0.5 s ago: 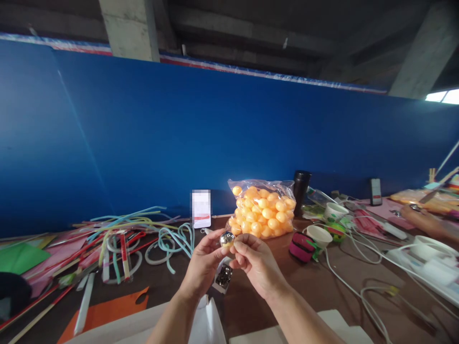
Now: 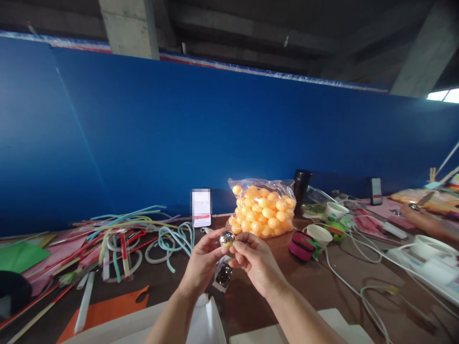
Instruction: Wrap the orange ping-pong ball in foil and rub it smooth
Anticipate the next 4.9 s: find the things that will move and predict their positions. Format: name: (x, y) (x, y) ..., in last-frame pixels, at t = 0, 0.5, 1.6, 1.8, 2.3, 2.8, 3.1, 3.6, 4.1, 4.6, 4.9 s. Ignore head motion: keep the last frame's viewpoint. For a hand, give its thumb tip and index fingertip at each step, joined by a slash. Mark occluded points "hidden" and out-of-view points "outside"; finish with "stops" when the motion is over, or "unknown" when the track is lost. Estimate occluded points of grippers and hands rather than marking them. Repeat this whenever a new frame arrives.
orange ping-pong ball partly covered in shiny metal: (227, 240) (227, 240) (213, 233) stops
small hammer with wooden handle: hidden hidden (255, 266) (255, 261) (242, 256) (243, 257) (243, 257) (246, 255) (240, 262) (243, 258) (241, 261)
left hand: (227, 248)/(224, 231) (228, 248)/(224, 231) (211, 236)/(208, 227) (211, 236)/(209, 229) (210, 236)/(209, 228) (212, 237)/(210, 227) (213, 237)/(211, 227) (212, 238)/(209, 224) (206, 234)/(207, 225) stops
right hand: (235, 242)/(237, 242) (234, 242)/(237, 244) (261, 277)/(259, 270) (258, 268)/(258, 271) (249, 265)/(247, 283) (248, 265)/(246, 283) (248, 264)/(247, 282) (252, 264)/(249, 279) (246, 272)/(246, 289) (249, 267)/(246, 284) (245, 271)/(243, 287)

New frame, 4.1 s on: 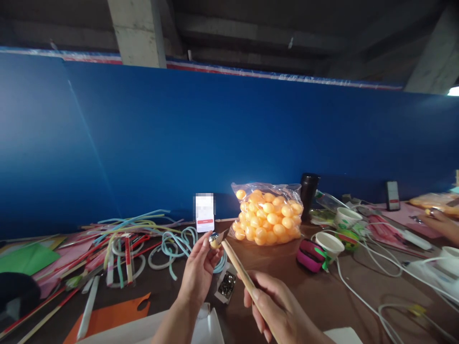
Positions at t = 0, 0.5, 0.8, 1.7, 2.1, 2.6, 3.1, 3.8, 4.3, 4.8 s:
left hand: (209, 241)/(209, 231) (209, 241)/(210, 231) (210, 241)/(211, 233) (208, 241)/(211, 232) (209, 241)/(211, 232) (209, 241)/(211, 236) (206, 242)/(210, 241) stops

